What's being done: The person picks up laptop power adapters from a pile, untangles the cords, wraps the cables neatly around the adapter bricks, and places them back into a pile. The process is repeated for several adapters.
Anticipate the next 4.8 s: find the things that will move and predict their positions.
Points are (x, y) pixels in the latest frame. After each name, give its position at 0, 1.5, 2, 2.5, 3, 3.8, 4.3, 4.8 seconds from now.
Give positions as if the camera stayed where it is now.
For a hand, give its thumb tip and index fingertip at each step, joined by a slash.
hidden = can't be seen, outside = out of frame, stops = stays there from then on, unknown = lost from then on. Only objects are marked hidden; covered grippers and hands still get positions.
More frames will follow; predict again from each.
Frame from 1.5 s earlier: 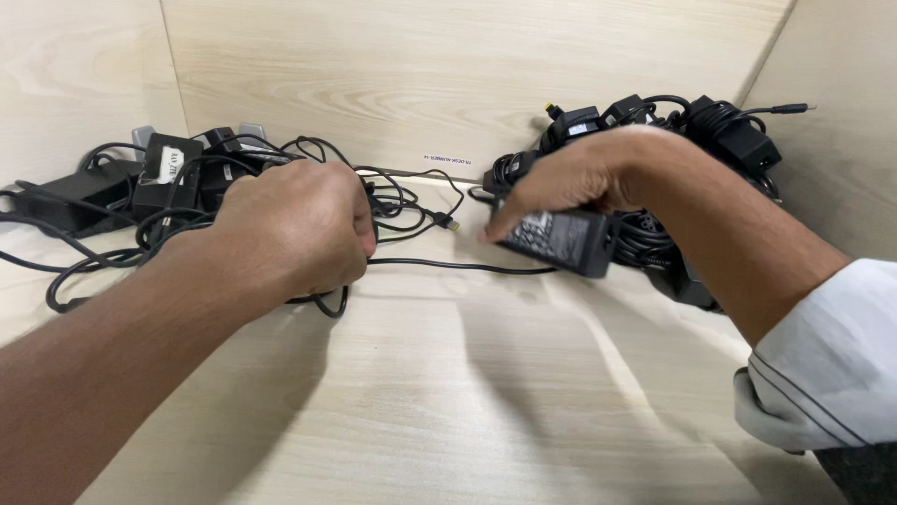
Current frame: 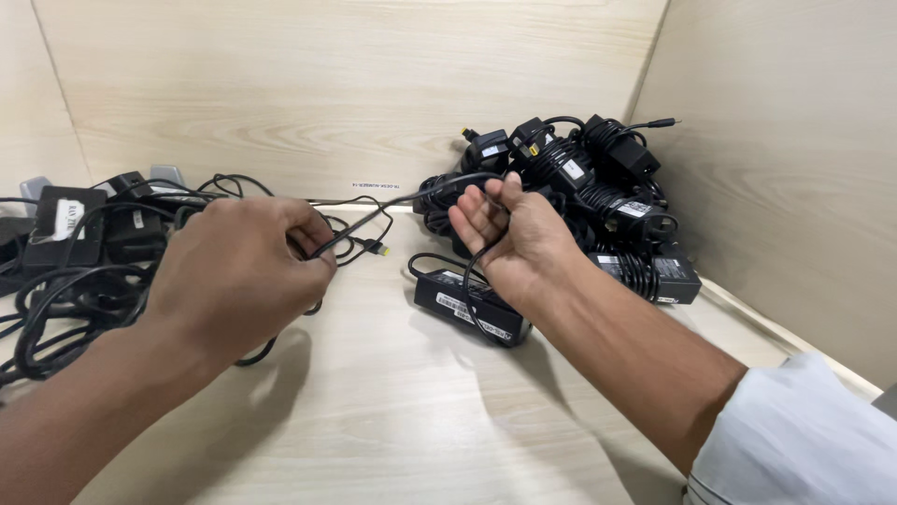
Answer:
black laptop power adapter with cord: (469, 304) (488, 305) (450, 305) (481, 331) (477, 306) (472, 318) (485, 329) (483, 312)
left hand: (317, 267)/(312, 263) (337, 253)/(307, 278) (384, 270)/(373, 272) (366, 281)/(346, 291) (313, 243)/(307, 250) (341, 221)/(354, 272) (343, 331)/(305, 312) (337, 277)/(321, 234)
right hand: (512, 177)/(491, 192) (464, 174)/(464, 189) (435, 199)/(413, 207) (366, 281)/(399, 265) (468, 159)/(469, 191) (504, 169)/(482, 178) (361, 282)/(391, 289) (464, 236)/(497, 262)

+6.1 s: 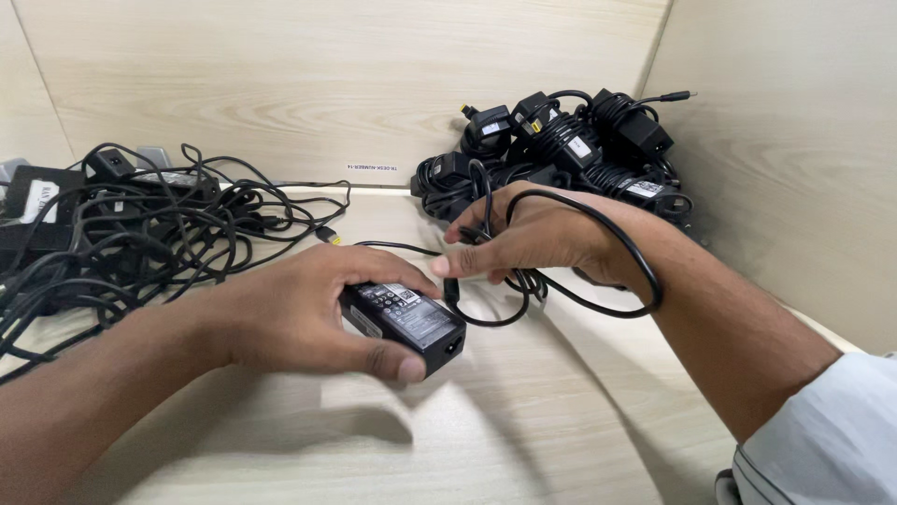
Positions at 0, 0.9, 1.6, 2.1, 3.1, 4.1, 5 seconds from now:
black laptop power adapter with cord: (402, 323) (367, 259) (395, 251) (395, 264) (391, 229) (374, 165) (400, 240)
left hand: (414, 375)/(430, 311) (387, 320)/(381, 243) (432, 315)/(388, 174) (354, 167)/(361, 185) (367, 157)/(377, 211) (308, 126)/(327, 179) (362, 167)/(334, 234)
right hand: (440, 273)/(468, 248) (550, 232)/(532, 223) (393, 269)/(378, 252) (401, 291)/(376, 236) (409, 253)/(393, 212) (343, 178)/(385, 266) (381, 186)/(410, 190)

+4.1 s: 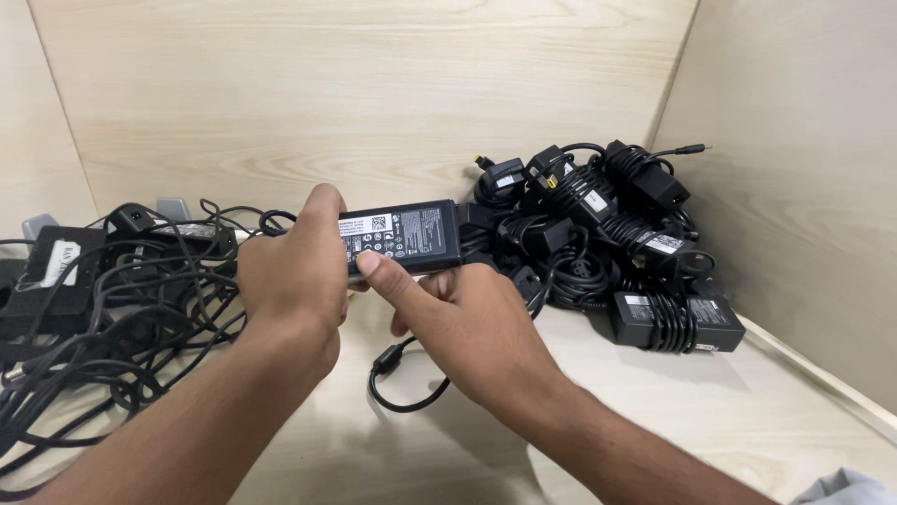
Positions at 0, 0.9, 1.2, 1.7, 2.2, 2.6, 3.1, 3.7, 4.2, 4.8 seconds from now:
black laptop power adapter with cord: (390, 241) (413, 311) (406, 287) (345, 249) (369, 249) (349, 260) (381, 298) (414, 319) (363, 262) (370, 253)
left hand: (330, 206)/(345, 253) (378, 242)/(350, 307) (370, 218)/(381, 261) (299, 236)/(331, 269) (335, 225)/(338, 264) (350, 242)/(337, 241) (386, 267)/(375, 289) (406, 291)/(387, 313) (338, 230)/(331, 267) (357, 228)/(356, 258)
right hand: (361, 258)/(398, 337) (396, 262)/(423, 264) (386, 239)/(384, 252) (317, 317)/(331, 331) (325, 285)/(368, 308) (331, 292)/(344, 349) (390, 269)/(406, 292) (405, 263)/(398, 267) (342, 290)/(359, 310) (363, 274)/(379, 298)

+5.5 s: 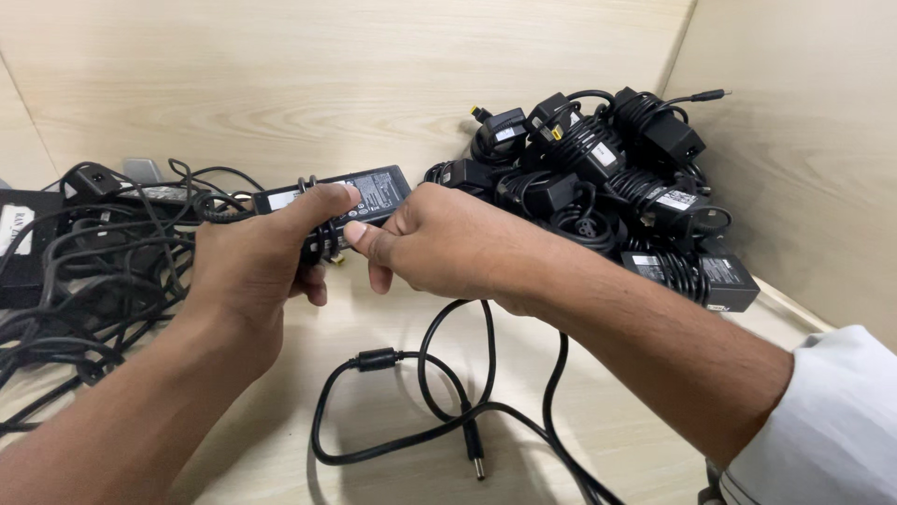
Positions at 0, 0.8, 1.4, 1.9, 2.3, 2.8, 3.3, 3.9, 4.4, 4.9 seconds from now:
black laptop power adapter with cord: (334, 208) (333, 224) (377, 243) (344, 213) (349, 207) (353, 215) (326, 208) (392, 273) (401, 261) (341, 214)
left hand: (348, 196)/(339, 228) (357, 220)/(314, 217) (361, 199)/(366, 226) (308, 186)/(324, 215) (315, 185)/(319, 208) (339, 199)/(336, 216) (347, 200)/(332, 209) (408, 256)/(403, 267) (379, 211)/(408, 236) (311, 180)/(331, 201)
right hand: (347, 239)/(393, 301) (391, 194)/(405, 236) (419, 224)/(408, 234) (385, 241)/(402, 261) (329, 214)/(409, 259) (338, 217)/(364, 276) (381, 264)/(413, 285) (429, 251)/(440, 236) (390, 207)/(387, 211) (362, 231)/(386, 244)

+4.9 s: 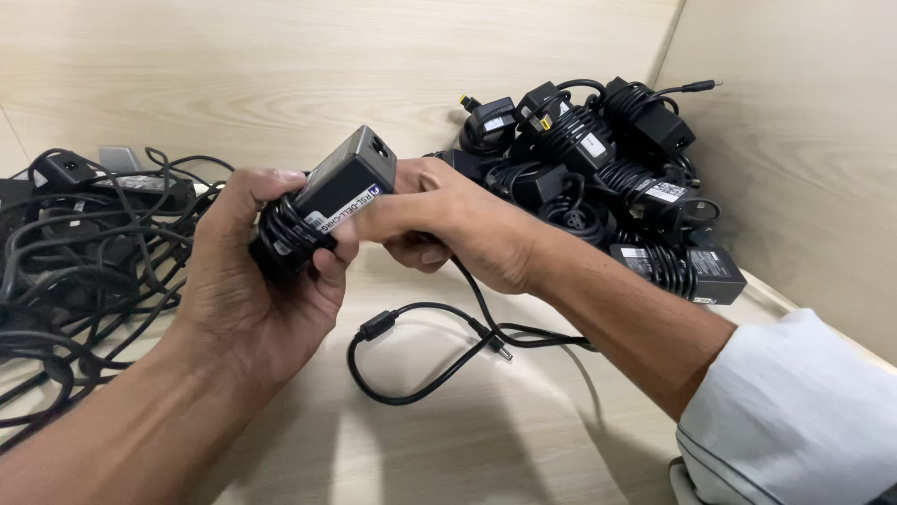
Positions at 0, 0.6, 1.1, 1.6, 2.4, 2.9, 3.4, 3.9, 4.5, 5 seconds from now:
black laptop power adapter with cord: (324, 201) (346, 202) (335, 207) (318, 213) (389, 253) (320, 189) (339, 207) (337, 198) (331, 197) (305, 199)
left hand: (291, 165)/(313, 188) (326, 173)/(335, 210) (343, 196)/(330, 221) (340, 198)/(318, 194) (382, 199)/(420, 238) (289, 161)/(323, 183) (310, 170)/(316, 184) (325, 171)/(331, 201) (329, 174)/(323, 194) (336, 188)/(326, 208)
right hand: (345, 218)/(370, 232) (329, 238)/(348, 252) (342, 226)/(362, 282) (354, 236)/(412, 271) (403, 222)/(404, 197) (391, 198)/(370, 206) (343, 228)/(402, 251) (341, 207)/(398, 238) (341, 205)/(406, 245) (338, 227)/(394, 273)

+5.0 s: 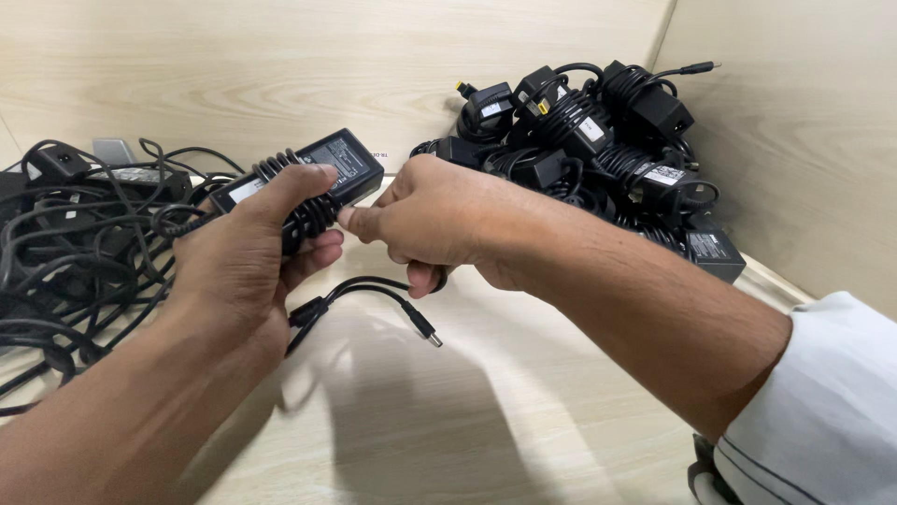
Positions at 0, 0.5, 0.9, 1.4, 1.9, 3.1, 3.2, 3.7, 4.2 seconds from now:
black laptop power adapter with cord: (300, 188) (307, 166) (318, 169) (325, 164) (391, 234) (322, 206) (325, 209) (332, 224) (352, 238)
left hand: (331, 176)/(321, 197) (356, 181)/(314, 133) (370, 185)/(324, 132) (377, 191)/(340, 136) (415, 243)/(414, 246) (318, 173)/(309, 195) (323, 180)/(313, 202) (360, 217)/(347, 235) (368, 230)/(254, 185)
right hand: (334, 216)/(391, 263) (366, 222)/(389, 261) (407, 212)/(419, 237) (404, 169)/(427, 205) (385, 164)/(434, 192) (336, 178)/(363, 215) (338, 183)/(365, 222) (372, 206)/(376, 251) (390, 228)/(380, 255)

